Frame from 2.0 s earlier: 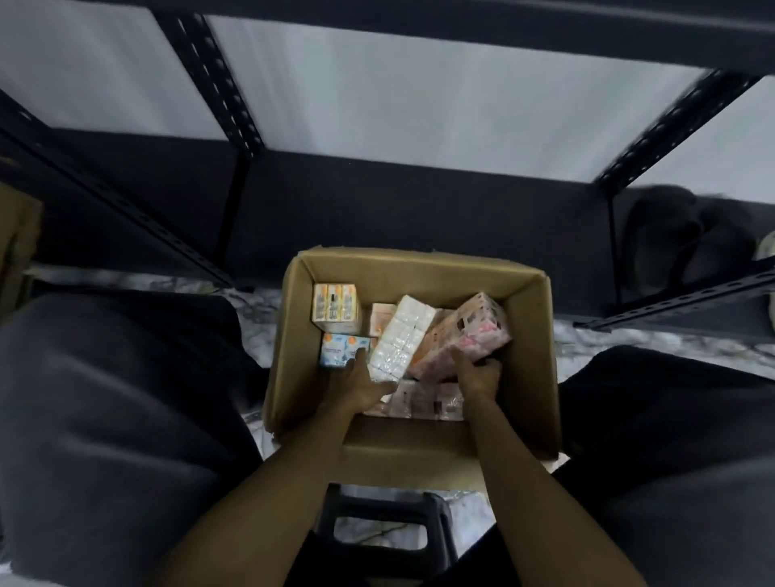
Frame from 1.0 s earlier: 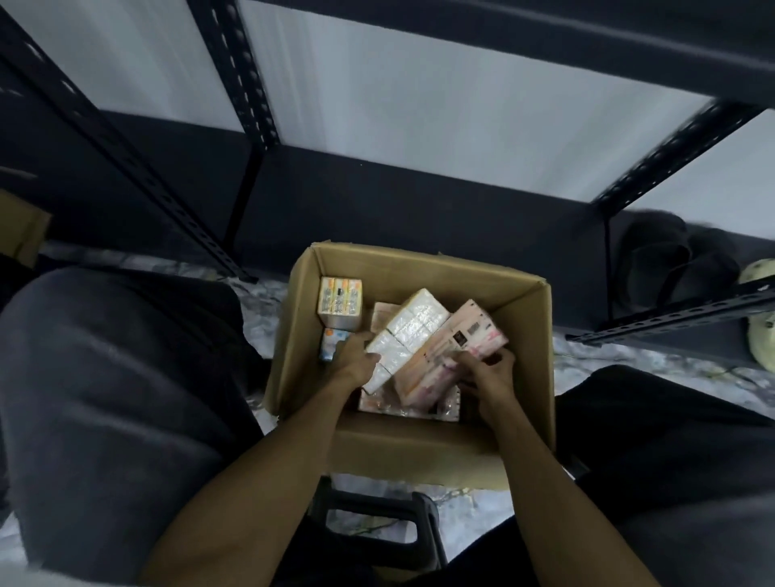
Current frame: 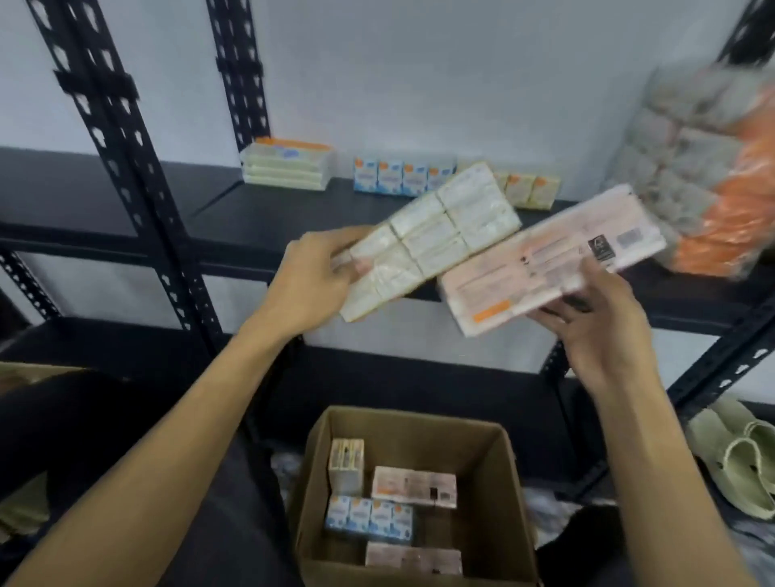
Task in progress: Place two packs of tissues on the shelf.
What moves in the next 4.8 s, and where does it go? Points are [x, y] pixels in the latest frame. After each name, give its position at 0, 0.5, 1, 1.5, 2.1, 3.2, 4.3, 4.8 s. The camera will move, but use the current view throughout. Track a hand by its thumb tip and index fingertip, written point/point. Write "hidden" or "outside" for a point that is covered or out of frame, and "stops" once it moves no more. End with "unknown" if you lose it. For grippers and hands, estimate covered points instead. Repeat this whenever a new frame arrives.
yellow tissue multipack: [424, 240] [399, 222] [394, 218] stops
pink tissue multipack: [552, 260] [535, 241] [551, 234] [543, 238] [532, 245] [539, 239] [537, 240] [542, 235]
left hand: [361, 260]/[378, 228] [366, 221]/[380, 194] [362, 214]/[375, 184] [362, 220]/[374, 187] [394, 201]/[384, 184] [419, 218]/[397, 203] [415, 183]/[397, 186] [415, 231]/[390, 198]
right hand: [578, 263]/[571, 263] [570, 239]/[584, 241] [574, 236]/[604, 243] [568, 242]/[603, 260] [538, 233]/[571, 229] [506, 199]/[509, 218] [508, 200]/[507, 208] [506, 213]/[521, 198]

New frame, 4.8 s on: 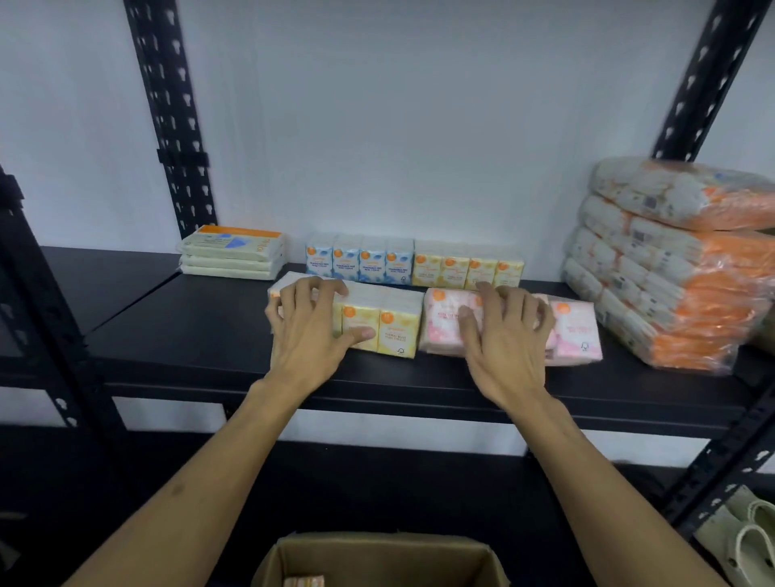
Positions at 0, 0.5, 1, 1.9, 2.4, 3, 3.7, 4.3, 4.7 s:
yellow tissue multipack: [346, 316] [346, 311] [347, 283] [353, 276] stops
pink tissue multipack: [511, 326] [503, 327] [478, 295] [478, 286] stops
left hand: [370, 330]/[340, 293] [398, 333]/[351, 285] [391, 307]/[354, 257] [397, 296]/[361, 252] [391, 288]/[361, 247] [387, 392]/[372, 362] outside outside outside
right hand: [470, 310]/[485, 291] [456, 339]/[484, 299] [438, 302]/[459, 266] [440, 293]/[460, 262] [442, 294]/[477, 251] [445, 386]/[459, 363] outside outside outside

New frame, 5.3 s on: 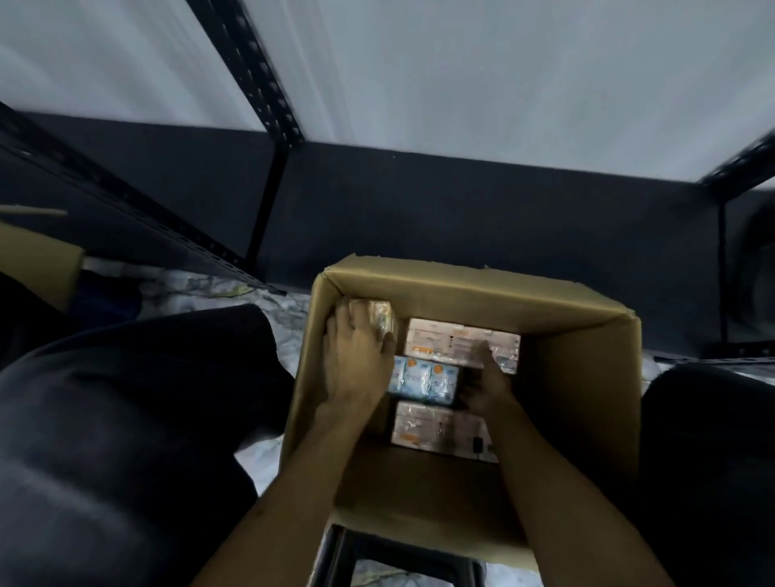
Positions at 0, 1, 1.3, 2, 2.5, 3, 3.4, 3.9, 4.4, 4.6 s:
yellow tissue multipack: [373, 322] [375, 335] [377, 339] [361, 395] [335, 467] hidden hidden hidden hidden hidden
pink tissue multipack: [463, 345] [453, 343] [457, 345] [460, 400] [590, 455] hidden hidden hidden hidden hidden
left hand: [387, 337]/[366, 303] [398, 352]/[368, 323] [399, 359]/[372, 327] [381, 440]/[353, 384] [298, 506]/[280, 404] unknown
right hand: [469, 341]/[453, 364] [462, 343]/[448, 359] [463, 348]/[453, 359] [472, 421]/[477, 420] [649, 483]/[663, 453] unknown

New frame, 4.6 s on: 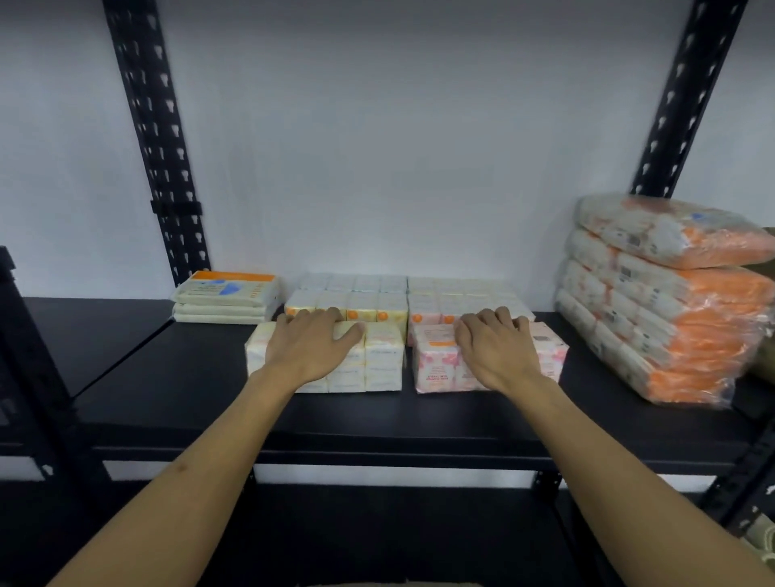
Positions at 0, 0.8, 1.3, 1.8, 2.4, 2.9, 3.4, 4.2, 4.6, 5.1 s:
yellow tissue multipack: [325, 357] [334, 355] [332, 356] [327, 367] [331, 368] [330, 359] [331, 367] [332, 366] [336, 351] [339, 342]
pink tissue multipack: [488, 357] [488, 359] [489, 363] [492, 365] [494, 363] [493, 364] [496, 362] [497, 371] [487, 359] [486, 349]
left hand: [361, 320]/[340, 319] [351, 322]/[342, 319] [351, 328]/[340, 313] [355, 370]/[325, 340] [366, 323]/[337, 326] [358, 318]/[339, 329] [354, 363]/[339, 348] [382, 385]/[348, 330] [385, 366]/[353, 317] [387, 357]/[358, 312]
right hand: [466, 323]/[469, 331] [458, 331]/[470, 343] [464, 361]/[482, 353] [465, 325]/[480, 332] [471, 331]/[477, 337] [478, 332]/[483, 341] [482, 348]/[492, 345] [440, 400]/[461, 347] [434, 377]/[454, 335] [436, 366]/[453, 322]

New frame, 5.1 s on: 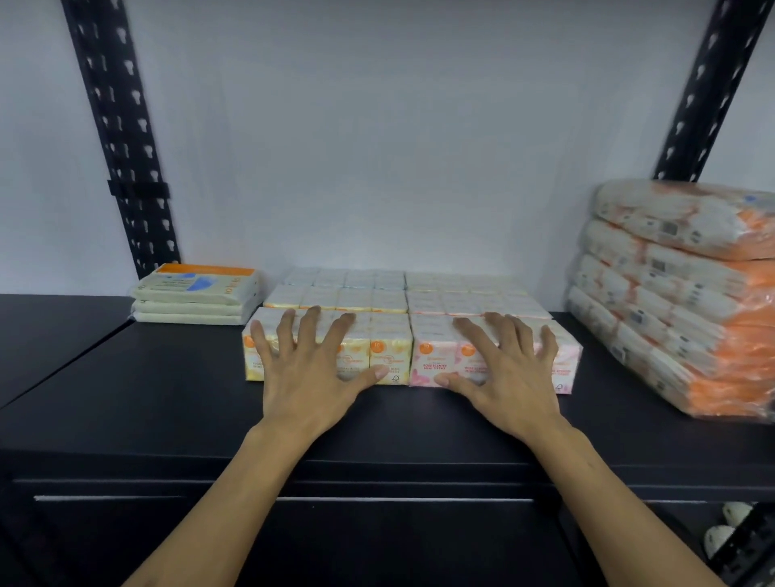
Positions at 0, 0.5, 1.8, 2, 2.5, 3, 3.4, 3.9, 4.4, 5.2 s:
yellow tissue multipack: [327, 346] [331, 343] [332, 322] stops
pink tissue multipack: [494, 353] [492, 347] [491, 328] stops
left hand: [384, 364]/[349, 311] [388, 358]/[348, 301] outside/[370, 555] outside outside outside outside outside outside outside
right hand: [442, 374]/[459, 323] [443, 367]/[459, 313] outside/[464, 548] outside outside outside outside outside outside outside

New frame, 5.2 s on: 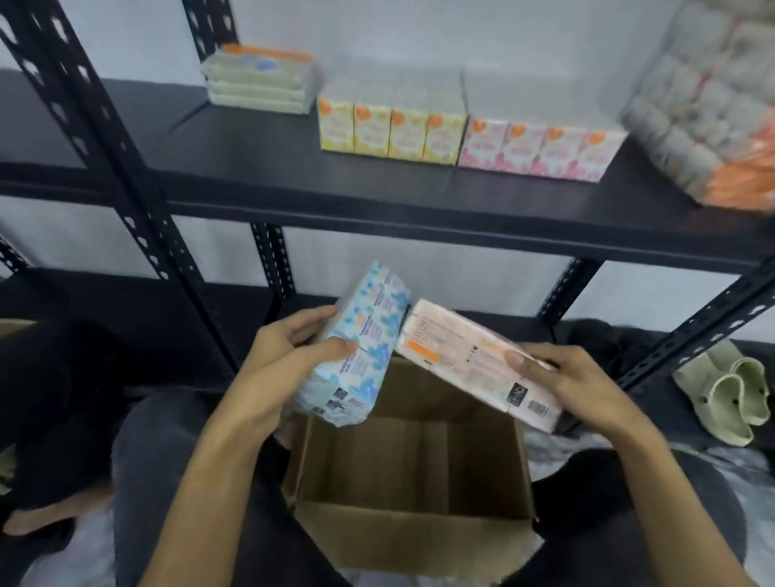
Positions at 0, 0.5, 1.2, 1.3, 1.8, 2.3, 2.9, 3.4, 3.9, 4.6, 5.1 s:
blue tissue multipack: [352, 345] [393, 118] [403, 105] [404, 105] [396, 112] [392, 116] [394, 118] [399, 108] [402, 116] [421, 93] [446, 33]
pink tissue multipack: [480, 364] [564, 162] [548, 170] [546, 170] [548, 172] [556, 169] [555, 176] stops
left hand: [355, 350]/[344, 310] [362, 180]/[365, 128] [346, 166]/[394, 133] [375, 151]/[396, 123] [418, 109]/[399, 120] [412, 112]/[398, 113] [409, 119]/[394, 114] [410, 172]/[402, 140] [418, 113]/[403, 88] [446, 177]/[445, 106] [455, 74]/outside
right hand: [512, 358]/[497, 351] [612, 140]/[598, 134] [546, 130]/[546, 130] [546, 130]/[546, 132] [550, 98]/[557, 140] [542, 152]/[559, 151] [548, 127]/[552, 151] [552, 128]/[553, 146] stops

